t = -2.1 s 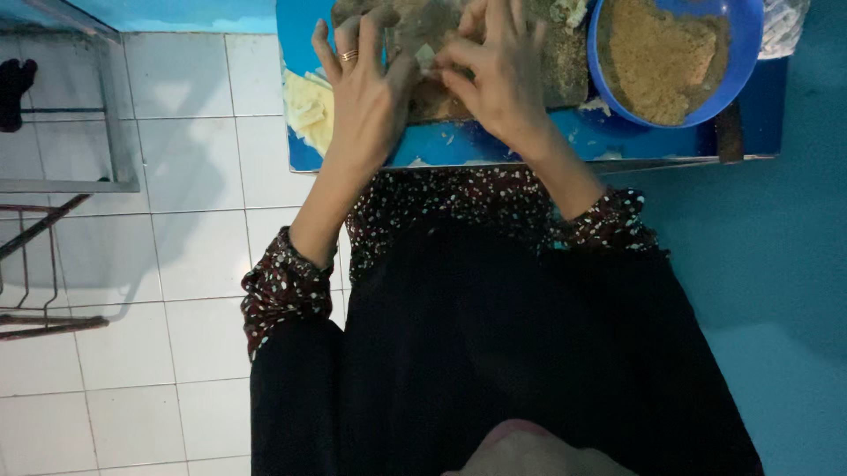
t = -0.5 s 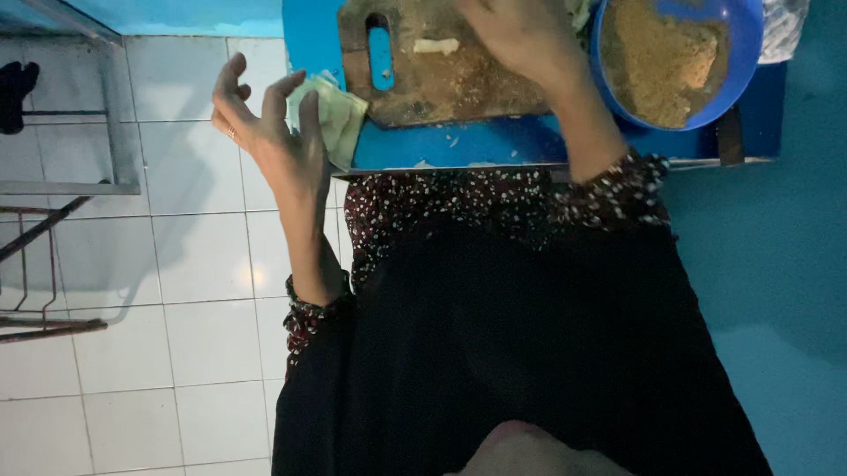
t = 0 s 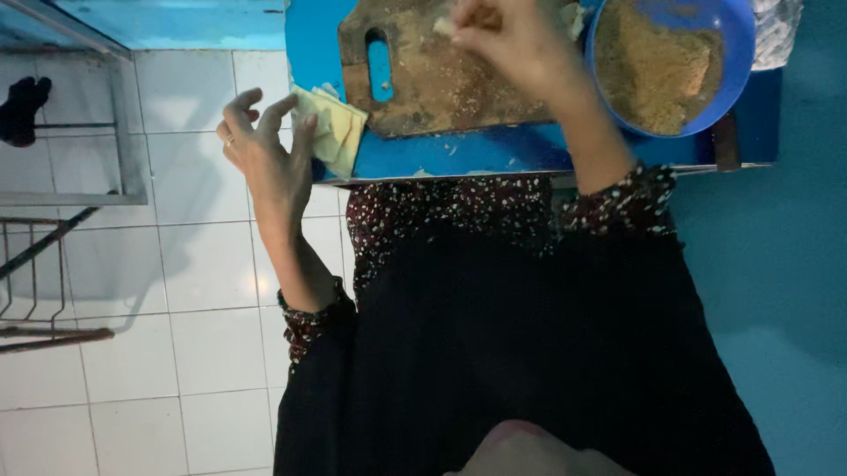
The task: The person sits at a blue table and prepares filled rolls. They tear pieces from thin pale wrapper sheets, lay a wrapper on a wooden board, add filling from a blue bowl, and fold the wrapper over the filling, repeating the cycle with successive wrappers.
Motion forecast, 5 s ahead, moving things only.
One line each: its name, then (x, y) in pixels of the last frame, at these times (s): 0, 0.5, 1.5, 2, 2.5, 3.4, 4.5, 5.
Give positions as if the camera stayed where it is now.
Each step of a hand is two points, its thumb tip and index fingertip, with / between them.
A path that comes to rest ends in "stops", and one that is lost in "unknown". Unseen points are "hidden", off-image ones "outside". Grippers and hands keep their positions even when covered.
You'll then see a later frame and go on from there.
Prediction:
stack of pale yellow wrapper sheets: (332, 130) (336, 129) (548, 45) (550, 53) (492, 56) (442, 94) (438, 113) (422, 112)
torn wrapper scrap: hidden hidden hidden hidden hidden hidden (455, 92) (481, 63)
left hand: (315, 125)/(296, 101) (324, 132)/(305, 94) (311, 123)/(277, 98) (306, 122)/(288, 106) (385, 109)/(371, 70) (445, 108)/(429, 79) (430, 117)/(428, 93) (408, 108)/(410, 99)

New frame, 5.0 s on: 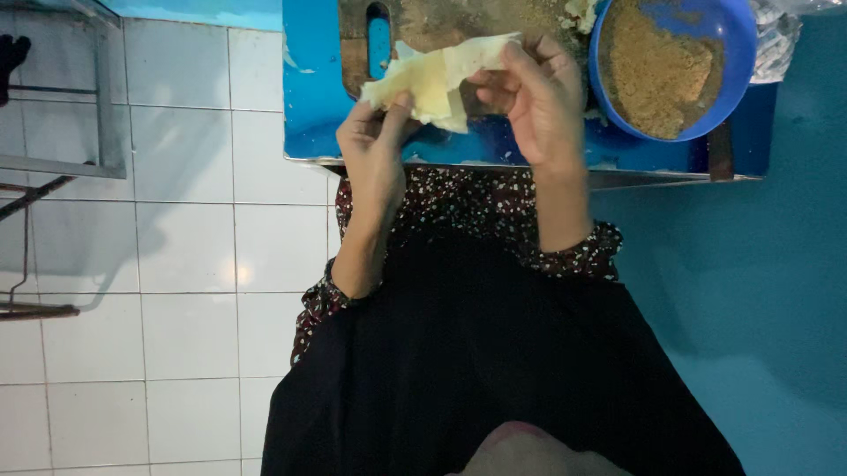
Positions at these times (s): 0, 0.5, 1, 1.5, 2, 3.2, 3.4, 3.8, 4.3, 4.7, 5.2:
stack of pale yellow wrapper sheets: (421, 93) (423, 100) (397, 95) (378, 101) (393, 103) (422, 80) (419, 87) (406, 81) (393, 99) (338, 102) (346, 103)
torn wrapper scrap: (484, 53) (505, 88) (679, 130) (787, 118) (750, 108) stops
thin pale wrapper sheet: hidden hidden hidden hidden hidden hidden hidden hidden (449, 92) (530, 37) (444, 61)
left hand: (406, 96)/(408, 87) (394, 114)/(385, 97) (364, 108)/(358, 84) (346, 120)/(336, 90) (363, 133)/(352, 91) (421, 119)/(417, 88) (405, 111)/(405, 87) (413, 110)/(396, 78) (390, 111)/(374, 80) (333, 113)/(317, 82) (336, 111)/(323, 83)
right hand: (502, 53)/(505, 39) (525, 87)/(525, 79) (691, 126)/(719, 91) (790, 122)/(815, 111) (754, 100)/(758, 108) (439, 109)/(445, 102) (440, 104)/(447, 89) (433, 106)/(438, 84) (476, 78)/(486, 56) (557, 30)/(562, 8) (475, 88)/(472, 79)

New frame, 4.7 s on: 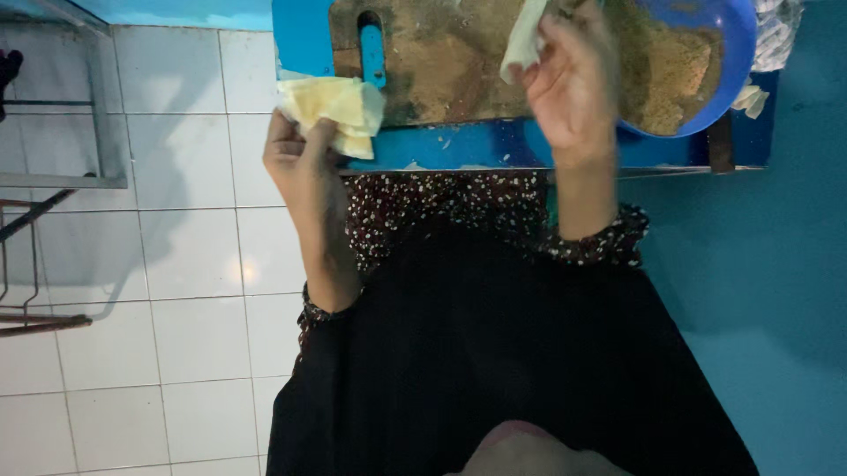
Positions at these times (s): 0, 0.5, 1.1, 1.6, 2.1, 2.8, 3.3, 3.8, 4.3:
stack of pale yellow wrapper sheets: (333, 110) (341, 111) (375, 122) (393, 118) (369, 118) (330, 114) stops
thin pale wrapper sheet: (524, 37) (438, 64) (436, 50) stops
thin pale wrapper piece: hidden hidden hidden (408, 108) (468, 80) (454, 109) (454, 89) (448, 79) (443, 76)
left hand: (329, 118)/(311, 88) (332, 118)/(317, 89) (377, 122)/(365, 96) (386, 116)/(379, 89) (370, 111)/(359, 90) (371, 104)/(329, 53) (422, 96)/(412, 93) (420, 106)/(422, 73) (419, 99)/(409, 70)
right hand: (551, 25)/(556, 2) (471, 86)/(468, 78) (417, 134)/(412, 106) (442, 110)/(438, 55) (477, 63)/(456, 39) (467, 88)/(455, 56) (442, 66)/(436, 22) (460, 58)/(467, 29) (440, 18)/(444, 5)

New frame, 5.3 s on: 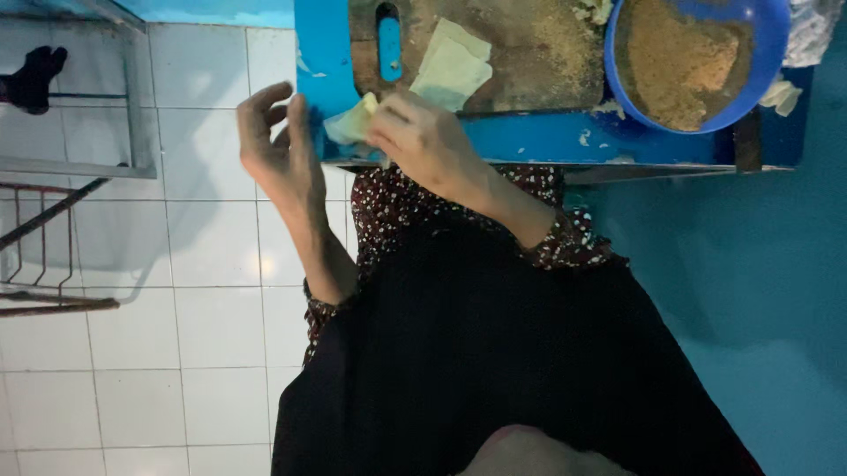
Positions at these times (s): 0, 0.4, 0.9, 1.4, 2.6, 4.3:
stack of pale yellow wrapper sheets: (353, 122) (360, 76) (370, 85) (375, 91) (354, 103) (337, 111)
thin pale wrapper sheet: hidden hidden hidden hidden (434, 77) (457, 55)
left hand: (300, 98)/(289, 91) (356, 107)/(358, 98) (364, 109)/(367, 106) (376, 112)/(377, 111) (333, 110)/(343, 113) (439, 99)/(440, 79)
right hand: (369, 138)/(375, 131) (376, 111)/(381, 100) (386, 117)/(388, 105) (402, 103)/(394, 100) (468, 60)/(456, 56) (463, 7)/(488, 0)

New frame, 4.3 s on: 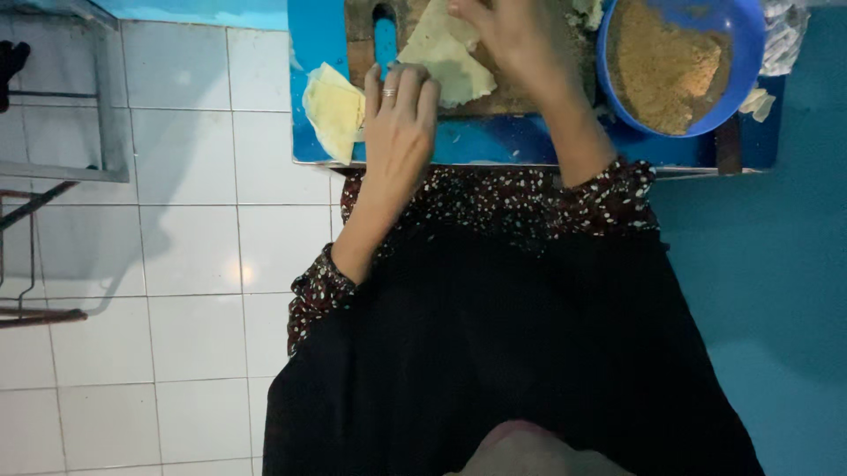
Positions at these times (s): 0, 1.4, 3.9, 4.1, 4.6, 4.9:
left hand: (430, 102)/(431, 83) (404, 64)/(415, 29) (439, 92)/(445, 67) (438, 94)/(450, 63) (429, 95)/(441, 77) (401, 92)/(419, 64)
right hand: (453, 12)/(477, 7) (451, 89)/(455, 73) unknown

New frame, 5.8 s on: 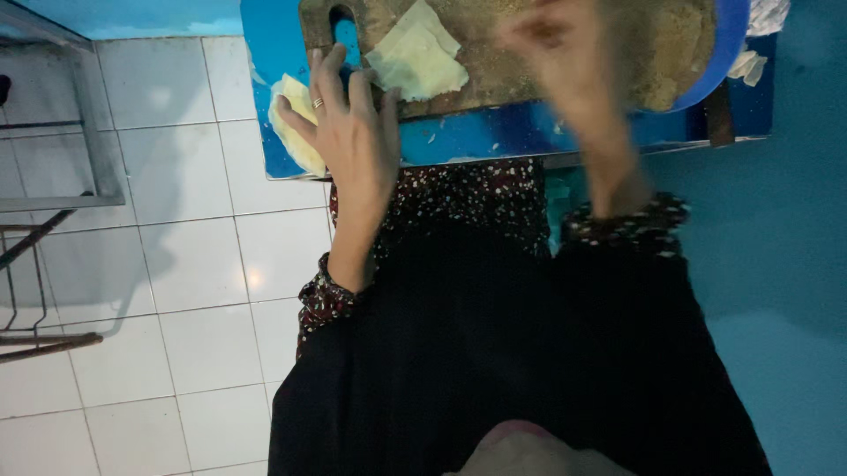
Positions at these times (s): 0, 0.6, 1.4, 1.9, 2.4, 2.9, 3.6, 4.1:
left hand: (394, 91)/(372, 80) (397, 86)/(389, 86) (401, 96)/(383, 78) (395, 97)/(387, 84) (408, 88)/(398, 84) (410, 99)/(415, 77) (392, 115)/(405, 97) (406, 105)/(396, 93)
right hand: (510, 34)/(512, 24) (455, 88)/(480, 58) (457, 84)/(468, 69) (445, 86)/(466, 61) (441, 83)/(456, 63) (446, 91)/(442, 74) (450, 93)/(441, 76) (446, 92)/(452, 78)

